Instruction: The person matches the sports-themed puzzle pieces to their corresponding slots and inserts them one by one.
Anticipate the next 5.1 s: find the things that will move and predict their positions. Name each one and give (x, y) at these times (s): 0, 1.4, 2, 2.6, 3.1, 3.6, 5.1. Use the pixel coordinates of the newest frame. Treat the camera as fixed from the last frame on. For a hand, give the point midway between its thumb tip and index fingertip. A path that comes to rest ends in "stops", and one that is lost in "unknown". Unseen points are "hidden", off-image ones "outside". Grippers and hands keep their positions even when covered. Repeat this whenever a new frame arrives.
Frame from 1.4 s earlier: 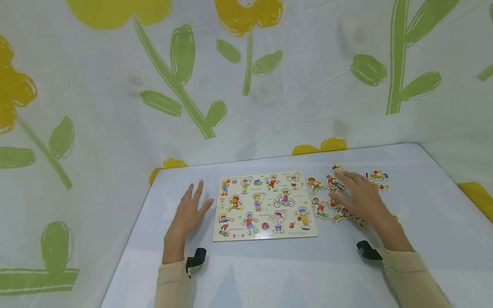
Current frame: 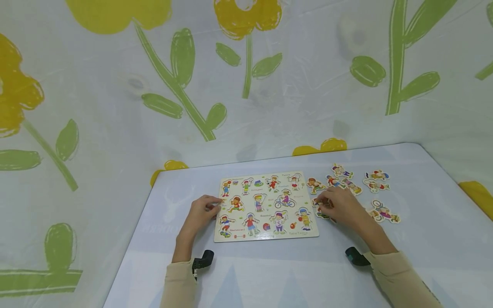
skateboarding child puzzle piece: (321, 209) (315, 211) (300, 213) (278, 215) (260, 218) (240, 224) (227, 226)
right hand: (318, 206) (312, 206) (295, 208) (275, 211) (255, 214) (234, 220) (221, 224)

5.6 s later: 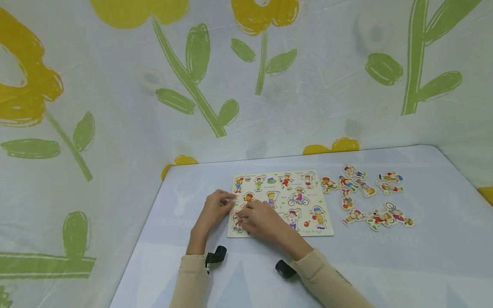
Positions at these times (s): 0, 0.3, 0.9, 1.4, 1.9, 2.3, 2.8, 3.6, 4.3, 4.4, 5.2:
running child puzzle piece: (329, 185) (329, 185) (330, 184) (330, 184) (328, 185) (329, 184) (329, 183) (323, 185) (295, 194) (290, 195) (255, 199)
right hand: (238, 222) (253, 210) (299, 185) (326, 184) (329, 185) (330, 184) (329, 184) (322, 185) (294, 193) (288, 195) (261, 200)

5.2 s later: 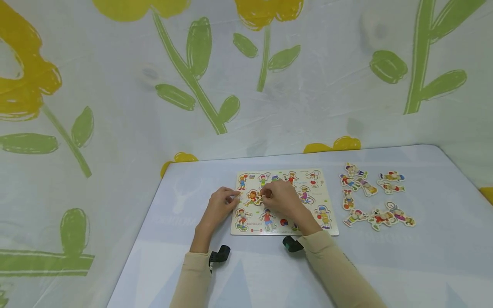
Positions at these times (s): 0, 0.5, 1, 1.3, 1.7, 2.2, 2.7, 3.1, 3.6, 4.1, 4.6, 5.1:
right hand: (262, 198) (254, 199) (250, 198) (250, 199) (250, 199) (250, 200) (261, 202) (291, 195) (333, 192) (349, 196) (347, 200) (347, 200)

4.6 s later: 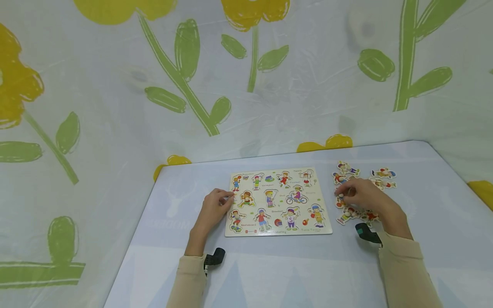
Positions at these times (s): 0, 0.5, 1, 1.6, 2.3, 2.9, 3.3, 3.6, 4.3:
basketball player puzzle piece: (340, 199) (341, 199) (339, 195) (338, 194) (338, 190) (330, 187) (307, 182) (287, 181) (255, 181)
right hand: (340, 198) (340, 198) (340, 195) (339, 198) (338, 196) (330, 191) (305, 185) (285, 184) (252, 182)

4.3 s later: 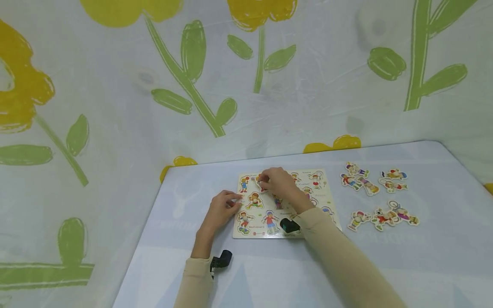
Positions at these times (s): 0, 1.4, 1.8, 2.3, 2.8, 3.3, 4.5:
basketball player puzzle piece: (262, 183) (246, 183) stops
right hand: (258, 184) (242, 185) (242, 186) (245, 185) (260, 189) (297, 188) (348, 180)

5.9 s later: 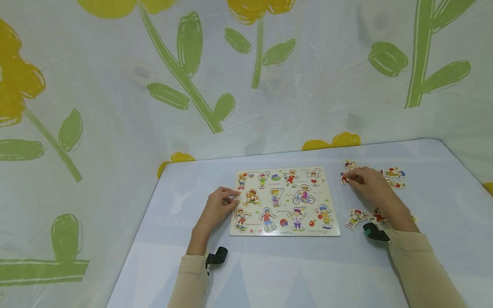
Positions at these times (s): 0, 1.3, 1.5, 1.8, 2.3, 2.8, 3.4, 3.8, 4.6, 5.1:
roller-skating child puzzle piece: (348, 179) (321, 187) (312, 191) (298, 198) (280, 212) (269, 219) stops
right hand: (347, 181) (319, 189) (311, 192) (294, 200) (274, 212) (264, 219) (262, 220) (263, 221) (277, 209) (333, 182)

